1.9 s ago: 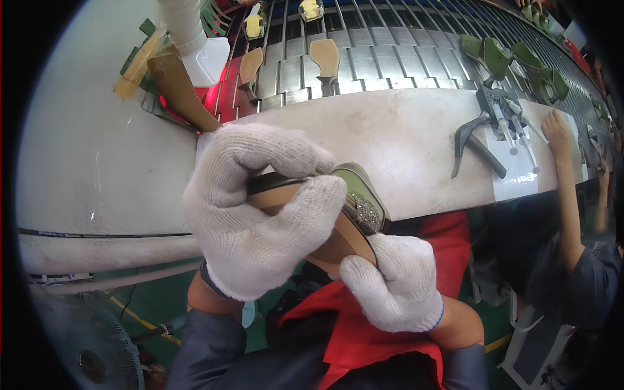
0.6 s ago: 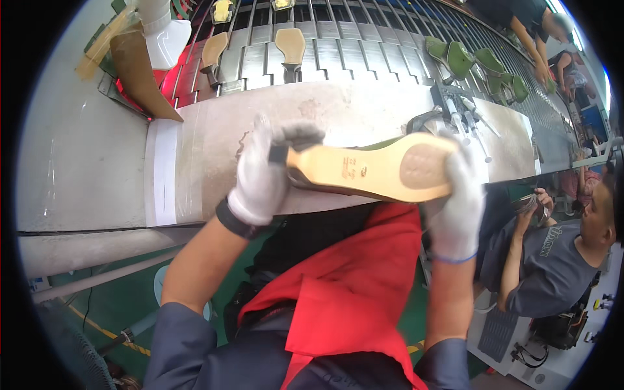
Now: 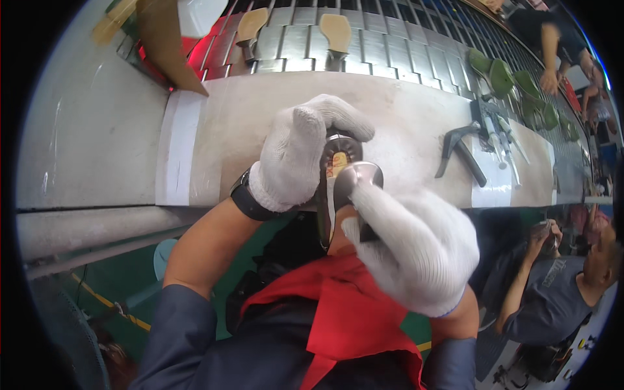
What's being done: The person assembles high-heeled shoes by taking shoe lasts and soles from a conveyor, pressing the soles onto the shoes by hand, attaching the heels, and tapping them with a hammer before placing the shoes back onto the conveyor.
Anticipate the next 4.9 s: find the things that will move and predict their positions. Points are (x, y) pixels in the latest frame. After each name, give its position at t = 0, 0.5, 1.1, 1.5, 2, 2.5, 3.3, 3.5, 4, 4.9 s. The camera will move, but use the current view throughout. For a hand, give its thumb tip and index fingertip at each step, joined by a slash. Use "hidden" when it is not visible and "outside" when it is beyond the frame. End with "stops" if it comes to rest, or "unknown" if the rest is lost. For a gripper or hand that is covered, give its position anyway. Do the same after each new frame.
green high-heeled shoe on last with tan sole attached: (337, 195) (326, 190) (359, 175) (362, 178) (363, 178) (351, 160) (350, 172) (347, 170) (367, 154) (386, 155)
black shoemaker's hammer: (459, 148) (459, 148) (459, 148) (459, 148) (459, 148) (459, 148) (459, 148) (459, 148) (456, 145) (459, 172)
left hand: (295, 105)/(362, 132) (269, 123)/(361, 132) (387, 81)/(393, 98) (391, 87)/(394, 94) (386, 84)/(390, 91) (317, 175)/(303, 109) (338, 218)/(337, 165) (338, 219)/(338, 169) (340, 221)/(348, 140) (374, 181)/(404, 113)
right hand: (360, 216)/(356, 181) (346, 199)/(343, 162) (375, 134)/(389, 130) (365, 155)/(381, 167) (367, 127)/(371, 113) (374, 175)/(397, 129) (364, 186)/(368, 130) (361, 187)/(363, 134) (449, 139)/(458, 121) (435, 167)/(434, 144)

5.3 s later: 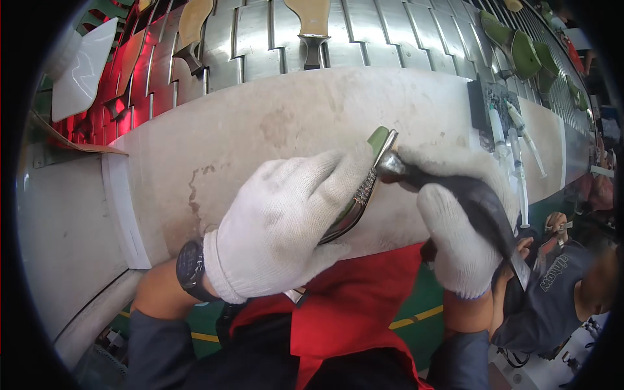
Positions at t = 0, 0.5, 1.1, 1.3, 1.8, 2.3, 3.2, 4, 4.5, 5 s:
green high-heeled shoe on last with tan sole attached: (351, 203) (353, 210) (354, 204) (350, 212) (317, 208) (326, 199) (278, 228) (256, 303) (262, 222) (262, 221)
black shoemaker's hammer: (458, 195) (449, 227) (341, 310) (345, 313) (346, 312) (335, 318) (448, 174) outside (357, 315) (368, 290)
left hand: (329, 242)/(364, 155) (341, 236)/(365, 147) (326, 233)/(365, 149) (325, 230)/(363, 148) (317, 220)/(333, 158) (319, 209)/(336, 153) (359, 267)/(333, 41) (348, 331)/(391, 345) (305, 263)/(273, 255) (290, 261)/(286, 261)
right hand: (421, 193)/(415, 159) (411, 222)/(404, 178) (326, 275)/(339, 261) (313, 279)/(331, 262) (317, 286)/(326, 268) (305, 288)/(304, 275) (424, 140)/(414, 128) outside (341, 305)/(335, 284) (354, 287)/(342, 258)

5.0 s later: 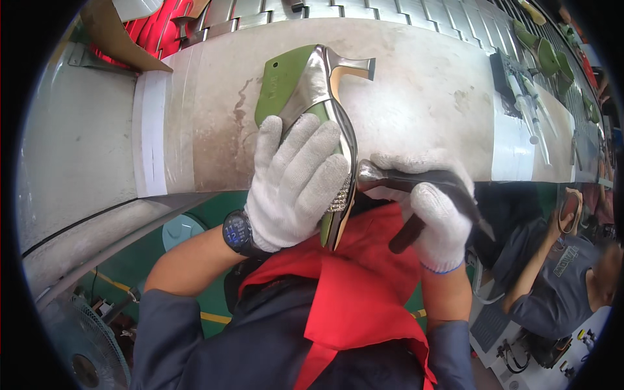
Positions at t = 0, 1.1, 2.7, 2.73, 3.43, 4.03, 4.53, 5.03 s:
green high-heeled shoe on last with tan sole attached: (317, 122) (323, 115) (328, 109) (326, 109) (335, 109) (328, 113) (338, 122) (343, 115)
black shoemaker's hammer: (427, 188) (403, 237) (425, 206) (421, 210) (432, 209) (433, 194) (446, 140) (420, 54)
left hand: (333, 180)/(342, 156) (341, 183)/(353, 157) (343, 169)/(348, 144) (343, 169)/(347, 144) (354, 170)/(356, 144) (343, 174)/(349, 154) (359, 185)/(366, 161) (361, 175)/(378, 155)
right hand: (409, 192)/(395, 166) (367, 254)/(380, 209) (392, 221)/(405, 180) (393, 223)/(405, 183) (403, 223)/(400, 185) (388, 220)/(400, 178) (409, 169)/(413, 137) (393, 67)/(378, 50)

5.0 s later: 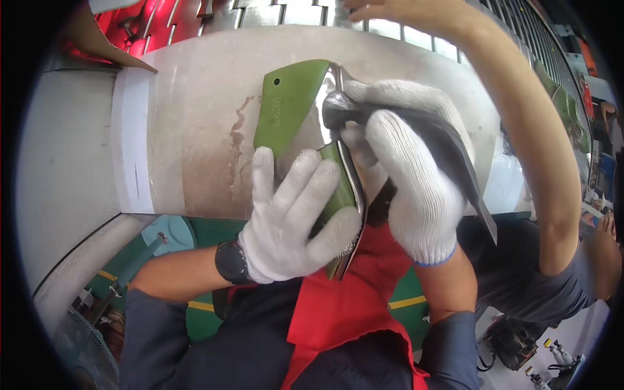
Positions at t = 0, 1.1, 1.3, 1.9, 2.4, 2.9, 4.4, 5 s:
green high-heeled shoe on last with tan sole attached: (322, 151) (376, 216) (376, 220) (391, 204) (465, 176) outside (479, 13) (479, 13)
black shoemaker's hammer: (424, 132) (457, 177) (494, 229) (463, 163) (478, 139) stops
tan sole with silver heel: hidden hidden hidden outside outside outside (390, 48) (385, 41)
left hand: (335, 213)/(354, 207) (382, 148)/(398, 130) (384, 148)/(396, 134) (351, 263)/(427, 232) (496, 123)/(474, 92) (404, 117)/(405, 87) outside outside
right hand: (387, 121)/(372, 90) (483, 140)/(446, 143) (531, 204)/(500, 190) (475, 177)/(482, 148) (367, 221)/(472, 205) (458, 2)/(470, 5) (397, 97)/(407, 79) (389, 94)/(398, 77)

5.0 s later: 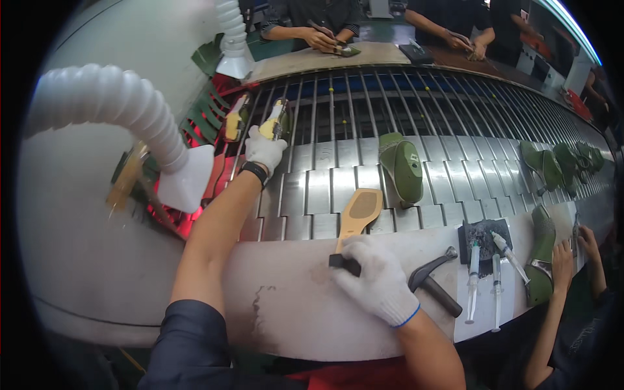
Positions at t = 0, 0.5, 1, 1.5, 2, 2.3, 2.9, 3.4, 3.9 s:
green shoe last with silver upper: (275, 122) (248, 279) (245, 300) (202, 323) (212, 289) (232, 368) (176, 384) (178, 377) (152, 385)
tan sole with silver heel: (357, 220) (357, 249) (360, 241) (361, 245) (356, 363) (354, 386) (321, 352) (317, 354) (318, 372)
left hand: (281, 141)/(255, 126) (249, 300)/(216, 270) (246, 307)/(220, 285) (206, 314)/(187, 284) (176, 280)/(173, 232) (242, 350)/(256, 302) outside/(264, 341) outside/(260, 343) (236, 384)/(252, 357)
right hand: (336, 271)/(343, 257) (340, 319)/(353, 295) (330, 273)/(327, 292) (331, 288)/(339, 291) (347, 379)/(344, 368) outside/(307, 384) (276, 386)/(273, 381) (270, 387)/(265, 381) outside/(259, 386)

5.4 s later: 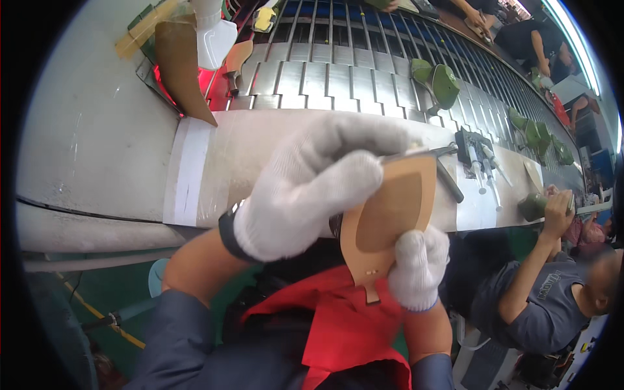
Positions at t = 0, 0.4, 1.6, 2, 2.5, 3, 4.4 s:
green shoe last with silver upper: (375, 180) (325, 204) (329, 213) (365, 199) (317, 210) (312, 202) (329, 219)
tan sole with silver heel: (387, 219) (340, 246) (312, 244) (386, 180) (338, 226) (331, 213) (356, 221)
left hand: (377, 159)/(400, 133) (333, 219)/(325, 178) (297, 182)/(304, 168) (284, 133)/(316, 139) (327, 113)/(362, 151) (318, 109)/(361, 154) (377, 131)/(379, 137)
right hand: (403, 221)/(374, 211) (333, 267)/(332, 266) (320, 261)/(346, 227) (449, 209)/(435, 190) (347, 195)/(347, 159) (349, 193)/(344, 159) (364, 172)/(373, 151)

